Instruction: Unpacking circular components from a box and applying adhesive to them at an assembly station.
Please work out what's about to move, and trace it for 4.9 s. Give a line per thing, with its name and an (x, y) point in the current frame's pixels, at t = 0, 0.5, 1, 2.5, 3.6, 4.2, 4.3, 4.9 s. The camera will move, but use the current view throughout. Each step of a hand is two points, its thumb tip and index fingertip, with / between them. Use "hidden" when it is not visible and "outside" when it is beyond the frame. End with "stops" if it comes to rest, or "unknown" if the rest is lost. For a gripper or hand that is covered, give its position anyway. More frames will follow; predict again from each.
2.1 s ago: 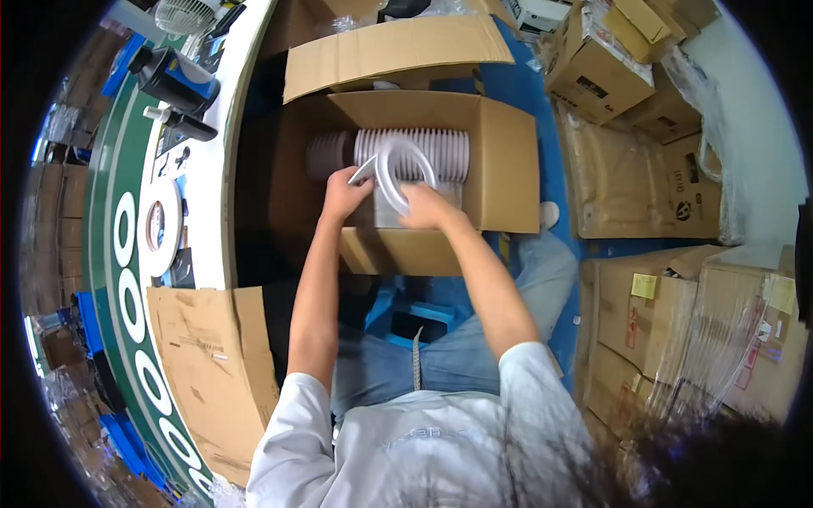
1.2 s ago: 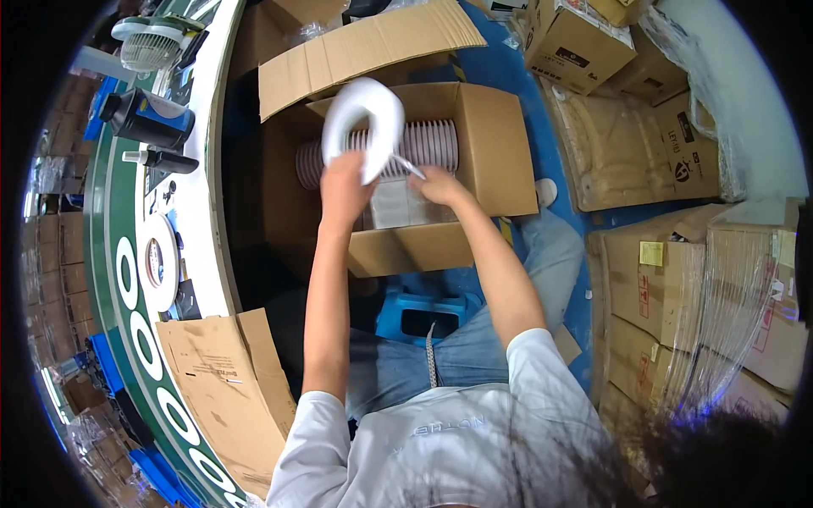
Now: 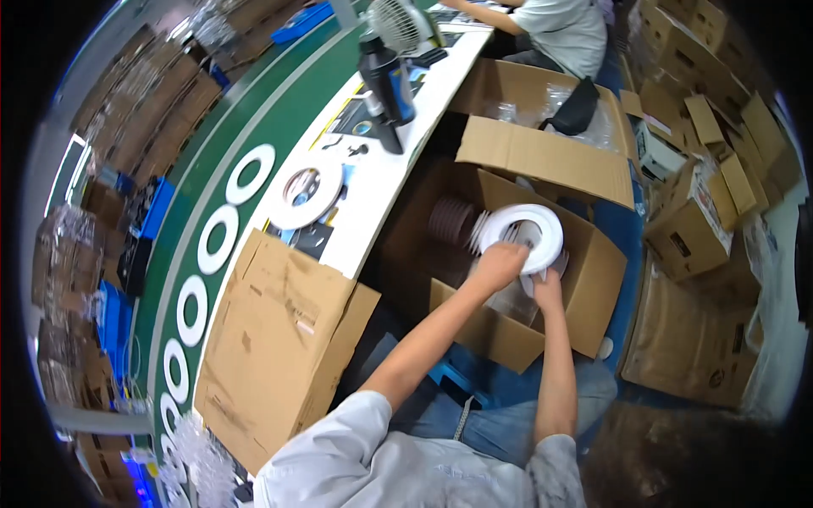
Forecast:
white plastic ring: (522, 239) (491, 241) hidden hidden hidden hidden hidden hidden
white plastic ring: (546, 268) (521, 254) (527, 252) (304, 187) stops
left hand: (507, 257)/(508, 254) (474, 237)/(491, 239) (513, 247)/(492, 217) (289, 186)/(279, 168) (512, 259)/(520, 269) (446, 245)/(447, 240) (449, 236)/(451, 229) (448, 227)/(441, 227)
right hand: (524, 271)/(522, 267) (545, 277)/(546, 254) (546, 269)/(545, 257) (493, 320)/(504, 310) (562, 258)/(563, 223) (487, 301)/(493, 302) (489, 303)/(494, 306) (491, 307)/(495, 311)

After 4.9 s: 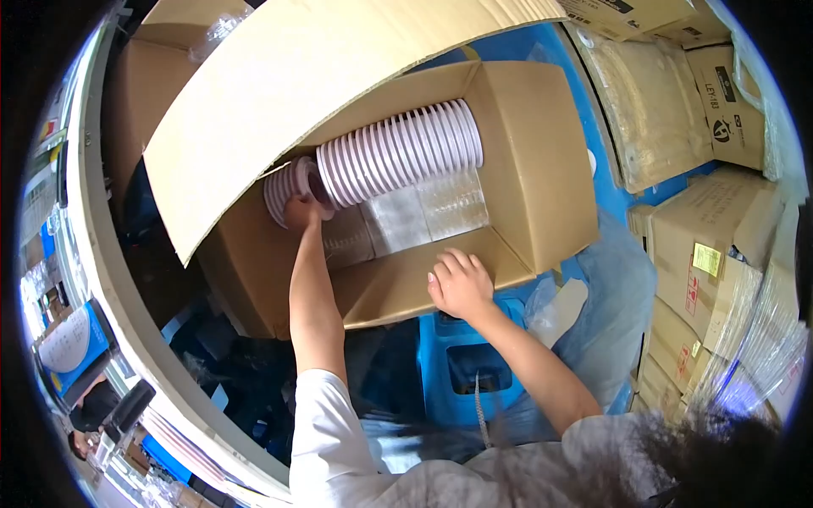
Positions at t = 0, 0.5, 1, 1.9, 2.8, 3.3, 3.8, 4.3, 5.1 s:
white plastic ring: (307, 188) (396, 220) (438, 232) (393, 248) (374, 245) (374, 237) (369, 229) (367, 215) (366, 207)
white plastic ring: (314, 187) (404, 220) (446, 229) (476, 222) (483, 238) (554, 189) (521, 162) (438, 219) (468, 205)
left hand: (311, 193)/(307, 199) (395, 247)/(390, 251) (450, 270)/(434, 250) (345, 264)/(364, 243) (352, 243)/(371, 229) (380, 267)/(378, 255) (388, 252)/(376, 246) (383, 240)/(365, 235) (371, 244)/(362, 236)
right hand: (434, 276)/(443, 269) (416, 215)/(408, 228) (442, 242)/(432, 238) (502, 211)/(477, 207) (521, 243)/(494, 225) (537, 227)/(541, 210) (500, 225)/(496, 213) (461, 275)/(469, 262) (438, 288)/(441, 267)

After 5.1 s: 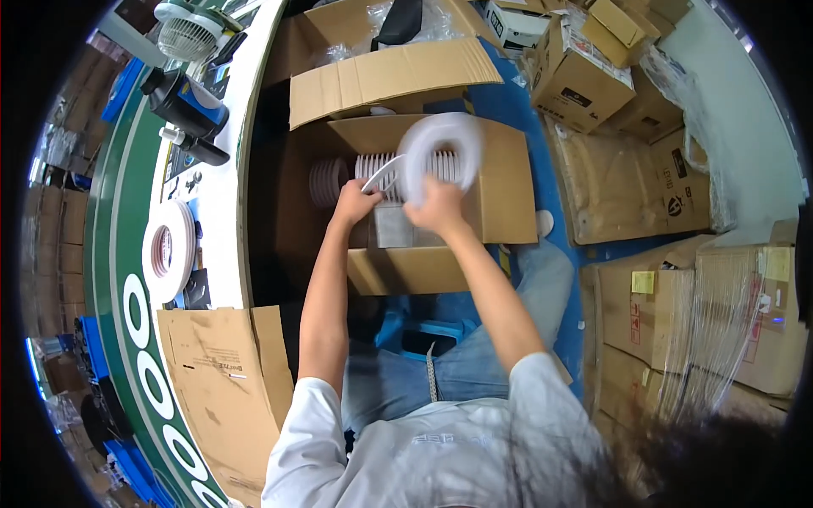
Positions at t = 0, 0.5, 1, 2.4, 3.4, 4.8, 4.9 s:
white plastic ring: (384, 173) (373, 174) (363, 182) (379, 181) hidden hidden hidden
white plastic ring: (441, 159) (426, 160) (408, 166) (405, 197) (389, 190) (170, 246) (172, 245)
left hand: (378, 194)/(373, 193) (377, 193)/(366, 195) (372, 194)/(363, 195) (381, 206)/(374, 199) (341, 192)/(370, 181) (159, 250)/(144, 242) (159, 251)/(144, 242)
right hand: (415, 207)/(419, 195) (406, 206)/(418, 196) (397, 209)/(402, 201) (404, 215)/(405, 214) (428, 194)/(428, 180) (421, 245)/(426, 230) (420, 246)/(426, 230)

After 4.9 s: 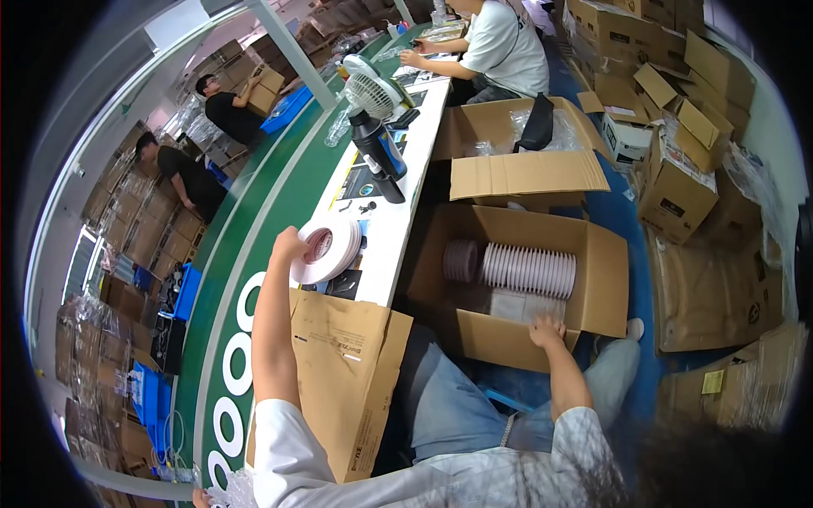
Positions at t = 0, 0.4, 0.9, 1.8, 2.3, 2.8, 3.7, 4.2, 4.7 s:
white plastic ring: hidden hidden hidden hidden hidden (480, 283) (548, 280) (521, 280) (506, 270)
white plastic ring: hidden hidden hidden hidden hidden (484, 285) (553, 280) (560, 285) (563, 280)
left hand: (308, 247)/(295, 235) (317, 235)/(321, 205) (329, 229)/(340, 208) (473, 242)/(466, 242) (479, 261)/(478, 257) (461, 281)/(456, 274) (548, 295)/(551, 298) (500, 272)/(516, 276) (515, 277)/(517, 287)
right hand: (529, 325)/(536, 314) (528, 325)/(537, 317) (529, 326)/(534, 325) (523, 324)/(534, 328) (522, 336)/(529, 343) (522, 336)/(529, 341) (552, 283)/(541, 287) (579, 276)/(561, 277) (594, 274)/(570, 271)

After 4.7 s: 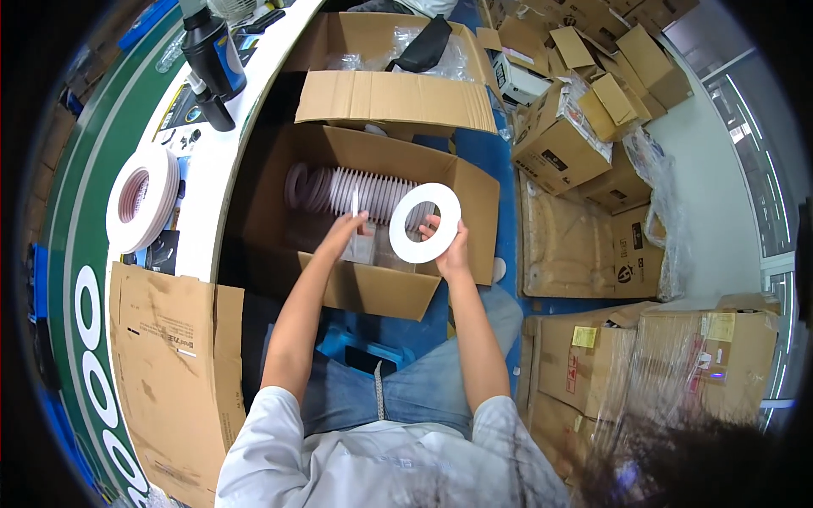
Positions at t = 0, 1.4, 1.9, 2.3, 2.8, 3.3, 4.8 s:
white plastic ring: (356, 204) (332, 217) (336, 221) (344, 214) (366, 190) (360, 189) (367, 188)
white plastic ring: (424, 222) (444, 212) (468, 197) (472, 188) (447, 166) (398, 178) (410, 195)
left hand: (367, 214)/(368, 225) (335, 218)/(336, 216) (339, 222)/(343, 219) (339, 215)/(338, 221) (352, 210)/(347, 205) stops
right hand: (462, 219)/(434, 213) (438, 219)/(446, 217) (460, 206)/(465, 203) (457, 213)/(461, 213) (415, 193)/(428, 188) (383, 213)/(391, 202) (404, 216)/(408, 213)

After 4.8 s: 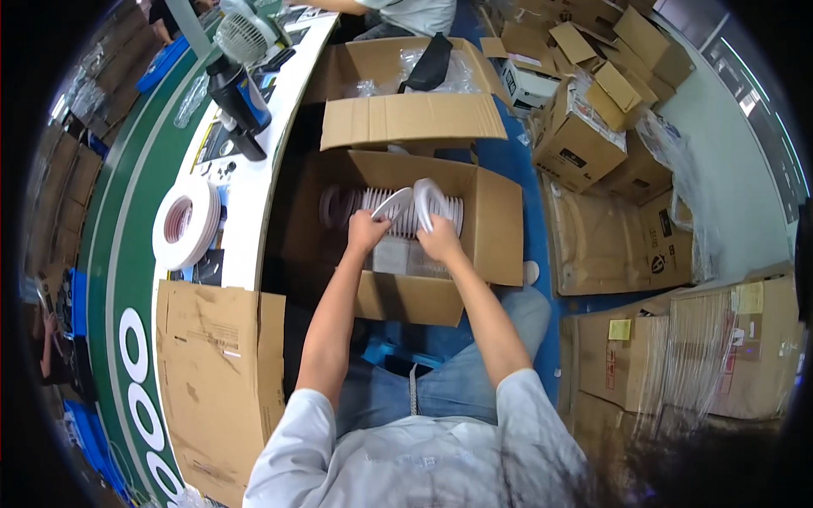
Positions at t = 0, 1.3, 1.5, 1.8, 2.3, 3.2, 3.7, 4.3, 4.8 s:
white plastic ring: (393, 207) (398, 173) (403, 177) (361, 212) hidden hidden hidden hidden hidden
white plastic ring: (432, 208) (437, 218) (441, 220) (419, 217) (423, 217) (185, 214) (177, 223) stops
left hand: (384, 223)/(378, 222) (400, 221)/(401, 213) (393, 205)/(388, 202) (351, 207)/(358, 206) (392, 209)/(392, 204) (172, 210)/(158, 205) (164, 229)/(153, 217) (167, 228)/(147, 204) (375, 228)/(374, 229)
right hand: (428, 228)/(433, 225) (429, 240)/(428, 237) (427, 242)/(426, 241) (445, 227)/(432, 210) (442, 225)/(437, 216) (426, 274)/(439, 255) (428, 277)/(438, 260) (428, 277)/(437, 271) (428, 277)/(434, 276)

